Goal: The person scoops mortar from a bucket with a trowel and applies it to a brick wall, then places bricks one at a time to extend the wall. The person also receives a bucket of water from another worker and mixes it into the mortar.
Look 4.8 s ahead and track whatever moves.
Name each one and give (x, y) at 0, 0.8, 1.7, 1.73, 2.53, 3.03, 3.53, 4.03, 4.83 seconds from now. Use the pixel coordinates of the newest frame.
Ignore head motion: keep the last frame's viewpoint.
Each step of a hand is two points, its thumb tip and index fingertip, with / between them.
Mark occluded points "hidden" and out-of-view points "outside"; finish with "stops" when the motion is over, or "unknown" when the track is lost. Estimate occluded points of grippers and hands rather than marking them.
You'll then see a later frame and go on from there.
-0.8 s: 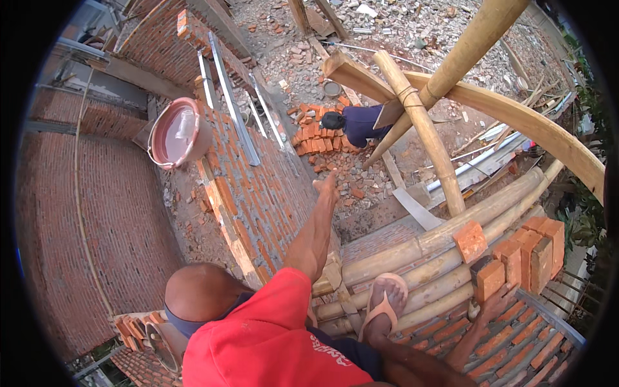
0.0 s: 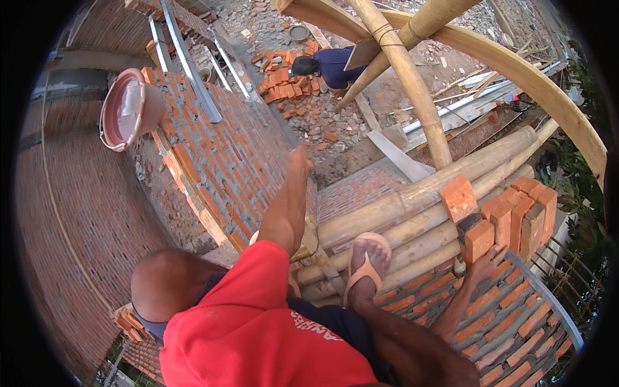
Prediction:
small stack of orange bricks: hidden hidden hidden hidden (324, 128) (497, 231) (509, 243) (506, 241) (511, 243)
left hand: (307, 139)/(301, 146) (312, 139)/(303, 144) (313, 136)/(305, 143) (313, 135)/(305, 143) (323, 116)/(327, 118) (489, 238)/(485, 190) (519, 233)/(514, 217) (510, 251)/(502, 214) (312, 108)/(284, 117)

